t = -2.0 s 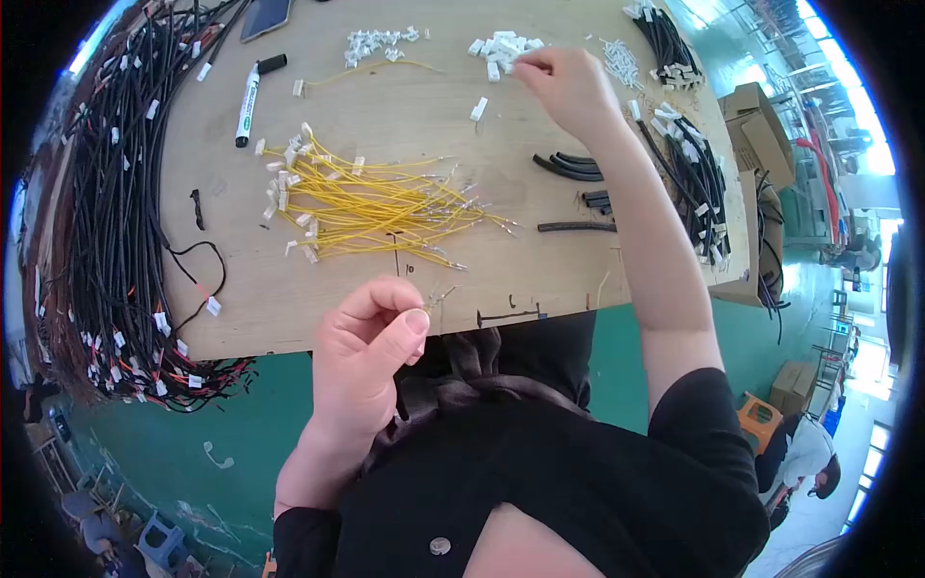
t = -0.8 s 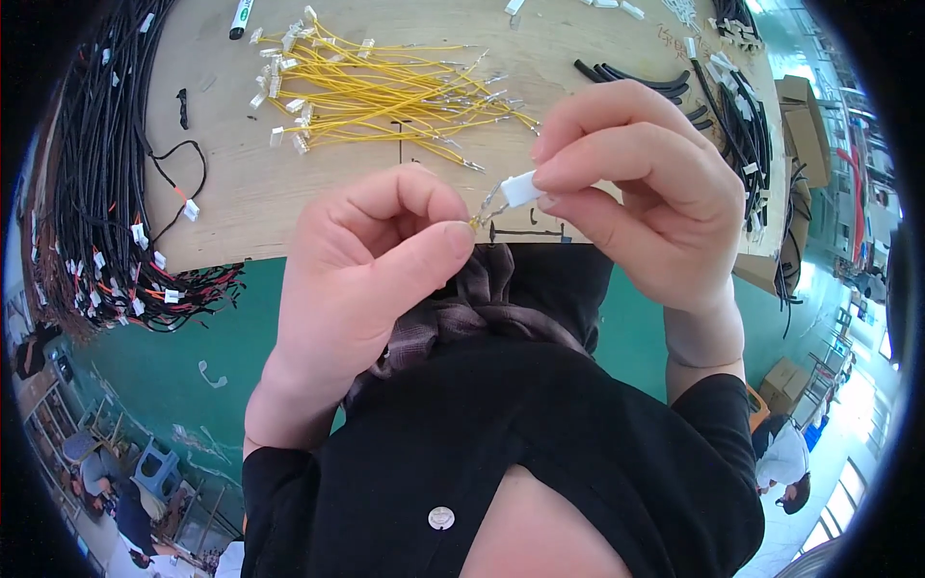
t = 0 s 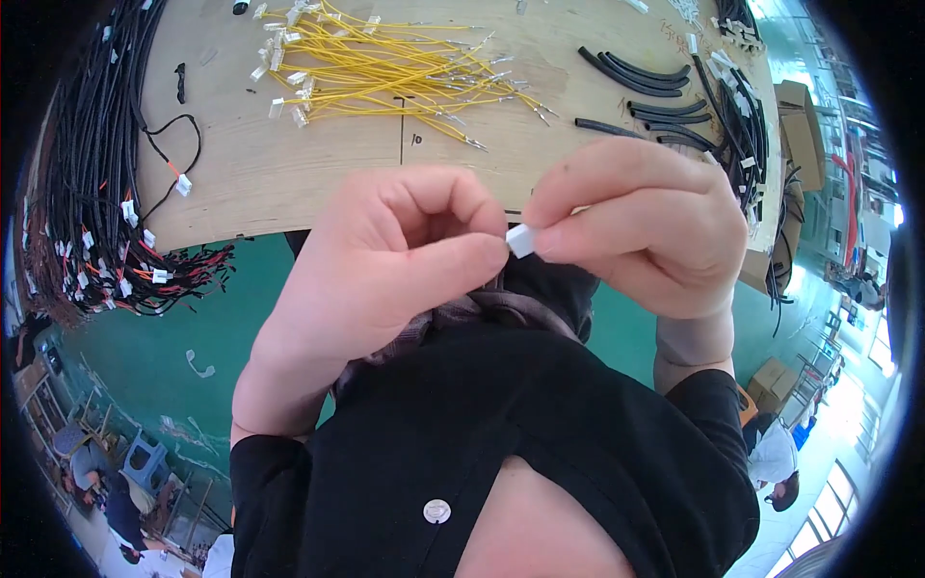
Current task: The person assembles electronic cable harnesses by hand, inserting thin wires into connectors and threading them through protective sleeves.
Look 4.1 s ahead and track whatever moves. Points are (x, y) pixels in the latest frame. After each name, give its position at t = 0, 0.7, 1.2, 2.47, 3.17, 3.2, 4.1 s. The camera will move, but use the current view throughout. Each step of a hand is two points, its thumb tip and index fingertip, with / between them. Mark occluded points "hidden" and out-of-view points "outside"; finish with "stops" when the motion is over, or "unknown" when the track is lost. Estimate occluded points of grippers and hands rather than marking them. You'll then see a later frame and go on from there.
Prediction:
yellow wire pair in black sleeve: (507, 224) (529, 233) hidden (455, 187) (590, 205) (603, 208) hidden
white connector housing: (522, 240) (569, 225) (556, 203) (413, 144) (509, 165) (530, 163) hidden
left hand: (498, 249)/(495, 245) (508, 236)/(517, 226) (518, 231)/(522, 224) (402, 135)/(415, 128) (487, 153)/(506, 142) (500, 151)/(516, 141) (709, 283)/(699, 286)
right hand: (570, 254)/(561, 249) (570, 243)/(572, 193) (558, 211)/(554, 176) outside (557, 194)/(572, 153) (568, 190)/(586, 139) (712, 334)/(719, 343)

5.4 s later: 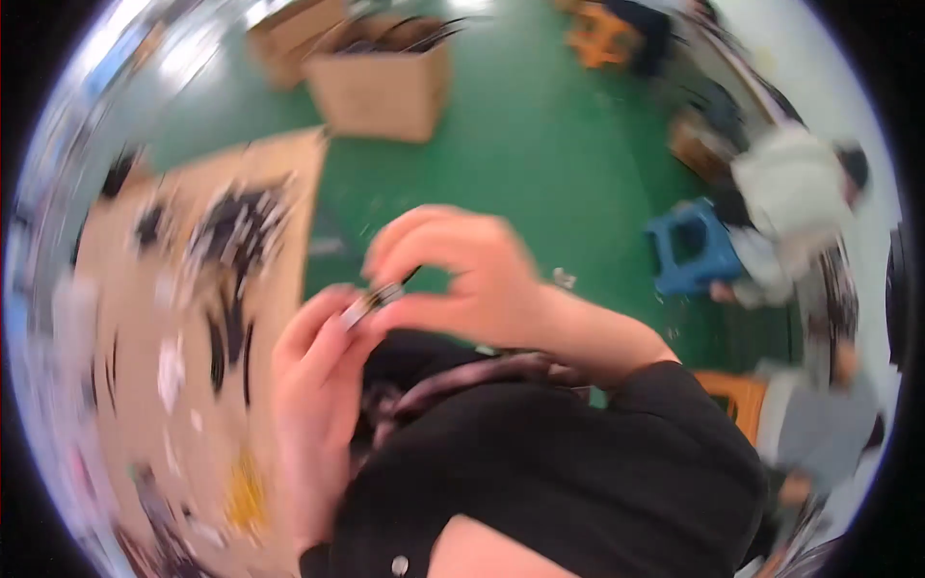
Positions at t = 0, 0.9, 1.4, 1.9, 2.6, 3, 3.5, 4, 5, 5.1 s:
yellow wire pair in black sleeve: (405, 277) (384, 333) (330, 339) (294, 343) hidden hidden hidden hidden hidden hidden
white connector housing: (357, 311) (350, 362) (329, 369) (277, 371) hidden hidden hidden hidden hidden hidden
black protective sleeve: (247, 361) (247, 361) (247, 361) (247, 361) (258, 369) (242, 330) (269, 493) (266, 499) (251, 471) (248, 468)
left hand: (332, 317)/(344, 292) (341, 369)/(323, 344) (318, 377)/(330, 364) (261, 379)/(278, 370) (267, 404)/(261, 409) (286, 545)/(273, 548) (276, 549)/(270, 552) (301, 577)/outside (310, 573)/(304, 565) (316, 563)/(315, 557)
right hand: (387, 323)/(394, 287) (369, 376)/(355, 340) (338, 383)/(324, 363) (290, 370)/(272, 364) (249, 342)/(232, 346) (256, 362)/(253, 363) (270, 523)/(286, 527) (254, 525)/(267, 529) (232, 493)/(248, 508) (232, 492)/(248, 505)

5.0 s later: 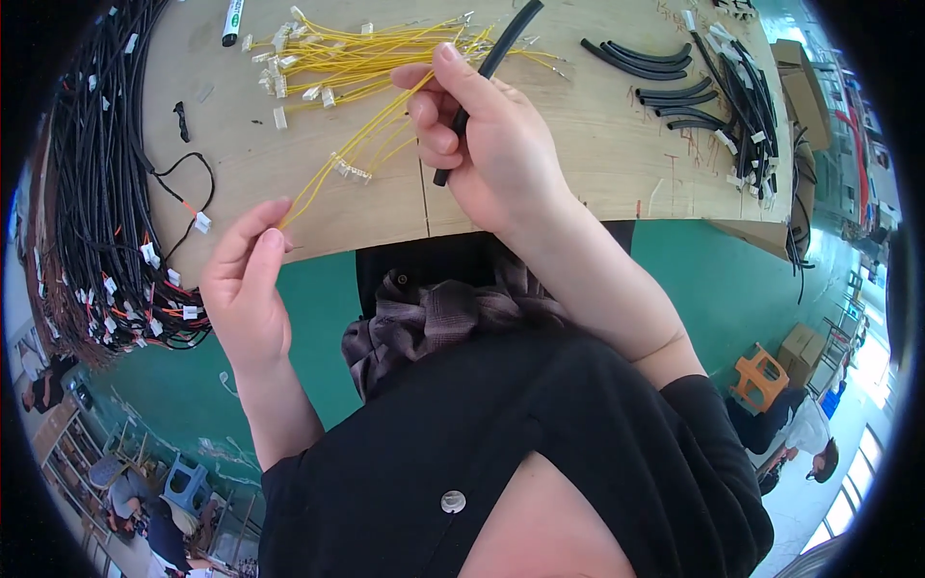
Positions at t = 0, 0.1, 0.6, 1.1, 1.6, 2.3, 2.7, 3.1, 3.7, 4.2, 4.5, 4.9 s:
black protective sleeve: (476, 87) (483, 83) (495, 97) (719, 142) (688, 160) (686, 187) (693, 208) (672, 206) (666, 202) (719, 223) (750, 233) (733, 252)
yellow wire pair with plug: (361, 134) (373, 134) (390, 136) (495, 162) (508, 176) (485, 223) (541, 233) (566, 233) (572, 230) (579, 234) (620, 223) (598, 250)
left hand: (270, 228)/(279, 205) (294, 228)/(301, 217) (323, 197)/(315, 178) (480, 176)/(482, 162) (494, 194)/(493, 180) (495, 219)/(497, 215) (518, 243)/(521, 240) (534, 245)/(546, 245) (546, 242)/(553, 247) (554, 254)/(544, 243) (553, 249)/(557, 204) (564, 228)/(573, 220)
right hand: (450, 54)/(403, 81) (455, 56)/(408, 80) (452, 85)/(434, 95) (741, 117)/(666, 86) (681, 127)/(617, 131) (662, 158)/(616, 148) (650, 186)/(616, 178) (615, 207)/(592, 202) (618, 195)/(590, 207) (665, 203)/(641, 203) (722, 203)/(688, 198) (651, 234)/(640, 224)

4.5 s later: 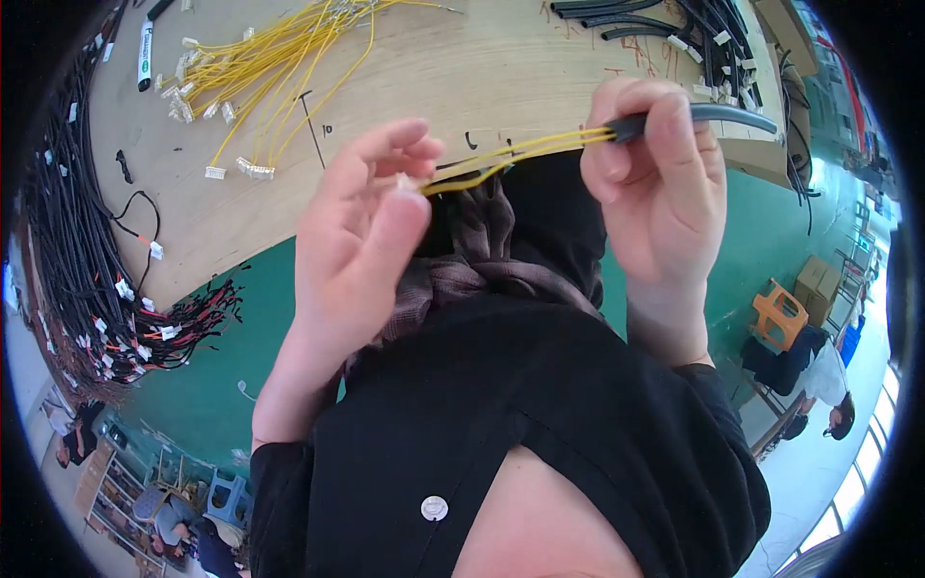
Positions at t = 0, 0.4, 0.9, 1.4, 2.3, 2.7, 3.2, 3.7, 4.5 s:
black protective sleeve: (697, 113) (672, 141) (621, 123) (478, 128) (430, 255) (437, 247) (429, 216) hidden hidden
yellow wire pair with plug: (528, 150) (501, 189) (621, 124) (478, 128) (412, 200) (419, 187) (419, 194) (430, 194) (361, 168)
left hand: (448, 199)/(452, 146) (447, 172)/(472, 161) (449, 160)/(455, 133) (320, 234)/(323, 213) (401, 234)/(411, 198) (407, 223)/(410, 188) (379, 223)/(397, 188) (411, 212)/(411, 215) (349, 182)/(348, 182)
right hand: (670, 99)/(620, 102) (564, 154)/(552, 146) (504, 159)/(490, 151) (708, 73)/(632, 57) (453, 190)/(438, 176) (451, 181)/(448, 162) (459, 182)/(447, 165) (443, 179)/(448, 194) (466, 82)/(406, 59)

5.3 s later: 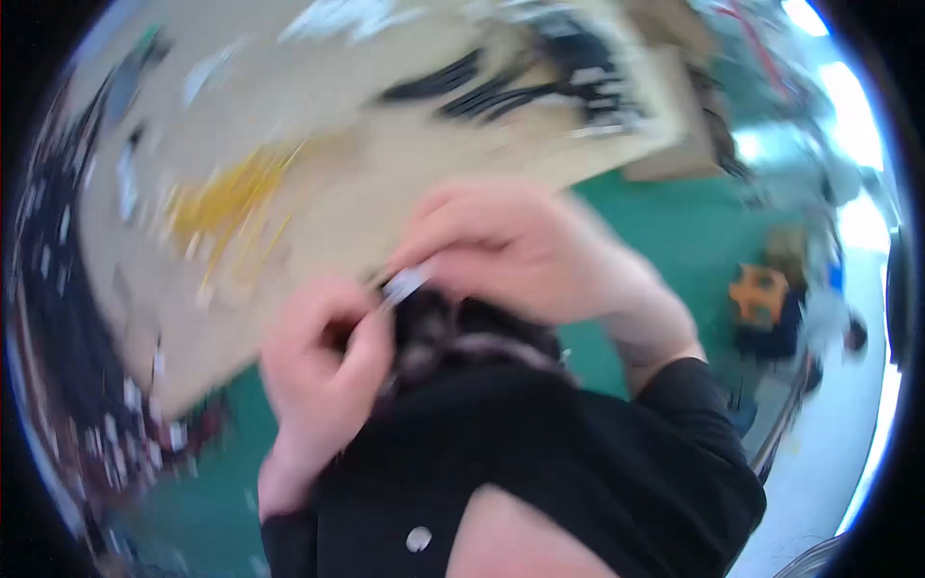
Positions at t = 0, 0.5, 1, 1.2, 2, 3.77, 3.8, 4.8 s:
black protective sleeve: hidden hidden hidden hidden hidden (255, 287) (258, 285) (301, 239)
yellow wire pair with plug: (386, 305) (420, 291) (475, 269) (458, 275) (426, 305) (255, 287) (258, 285) hidden
white connector housing: (406, 283) (392, 243) (504, 244) (487, 248) (459, 276) (264, 236) (263, 237) (319, 234)
left hand: (368, 316)/(367, 318) (366, 267)/(371, 273) (454, 273)/(453, 272) (443, 283)/(440, 282) (417, 301)/(423, 298) (265, 234)/(268, 222) (261, 232)/(265, 219) (274, 241)/(286, 215)
right hand: (440, 270)/(414, 267) (448, 250)/(432, 238) (537, 235)/(520, 203) (512, 243)/(503, 210) (489, 250)/(463, 247) (235, 83)/(241, 77) (238, 82)/(242, 75) (352, 227)/(325, 212)

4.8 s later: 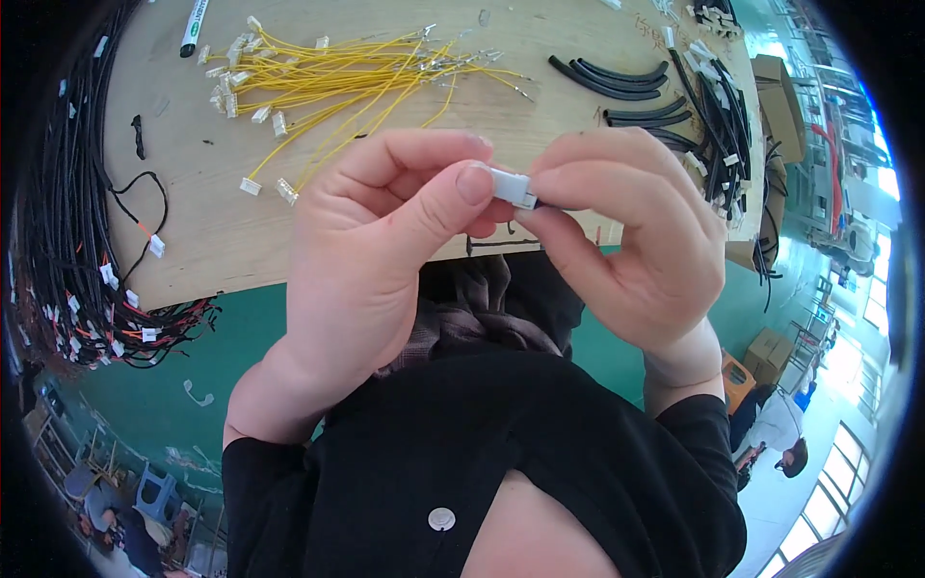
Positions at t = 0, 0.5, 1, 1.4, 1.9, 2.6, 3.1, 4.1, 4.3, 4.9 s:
black protective sleeve: (549, 207) (614, 118) (637, 85) (613, 78) stops
yellow wire pair with plug: hidden hidden (637, 85) (613, 78) stops
white connector housing: (509, 186) (524, 200) (673, 39) (654, 41) (654, 41) (654, 41) (654, 41) hidden hidden hidden
black protective sleeve: hidden hidden hidden (642, 126) (668, 204) (523, 208) (496, 267) (627, 182) (644, 185) (658, 224)
yellow wire pair with plug: (387, 129) (387, 129) (387, 129) (401, 109) (384, 140) (494, 171) (460, 215) (450, 261) (447, 261) (484, 235)
yellow wire pair with plug: hidden hidden (372, 119) (376, 101) (366, 133) (329, 132) stops
left hand: (464, 166)/(479, 139) (505, 203)/(507, 170) (344, 179)/(321, 146) (321, 152)/(315, 150) (310, 204)/(316, 185) (257, 166)/(236, 147) (449, 177)/(480, 171) (479, 233)/(487, 247) (474, 238)/(483, 247) (471, 250)/(475, 242)
right hand: (551, 203)/(561, 181) (554, 225)/(562, 215) (700, 87)/(702, 74) (660, 134)/(665, 114) (678, 152)/(663, 158) (487, 210)/(489, 244) (453, 297)/(472, 313) (611, 178)/(596, 169) (625, 174)/(608, 169) (634, 207)/(616, 190)

